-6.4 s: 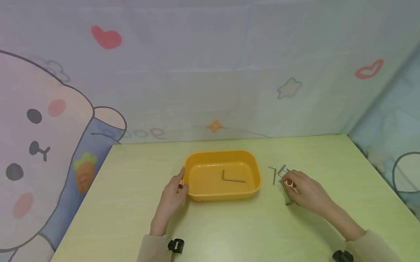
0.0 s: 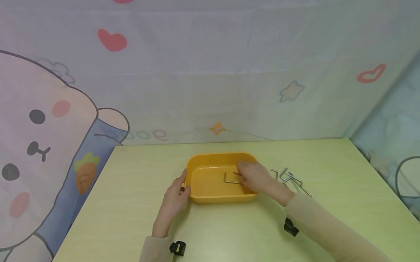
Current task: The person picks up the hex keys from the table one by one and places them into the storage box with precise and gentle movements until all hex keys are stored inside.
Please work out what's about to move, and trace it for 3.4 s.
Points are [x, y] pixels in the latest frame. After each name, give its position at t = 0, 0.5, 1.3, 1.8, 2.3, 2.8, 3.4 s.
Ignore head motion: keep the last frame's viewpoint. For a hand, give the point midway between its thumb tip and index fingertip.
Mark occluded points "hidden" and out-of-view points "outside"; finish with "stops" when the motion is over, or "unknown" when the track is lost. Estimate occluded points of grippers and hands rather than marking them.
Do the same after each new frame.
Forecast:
right hand: [237, 172] [235, 173] [235, 173] [237, 172] [241, 170] [247, 171] [256, 175]

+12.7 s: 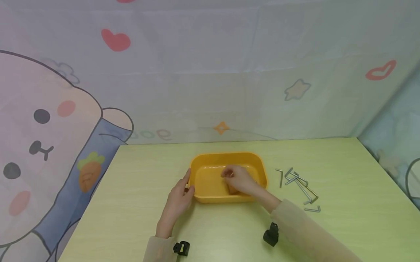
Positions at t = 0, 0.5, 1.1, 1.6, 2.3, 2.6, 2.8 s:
right hand: [221, 175] [221, 173] [224, 174] [229, 175] [236, 179] [242, 183] [247, 184]

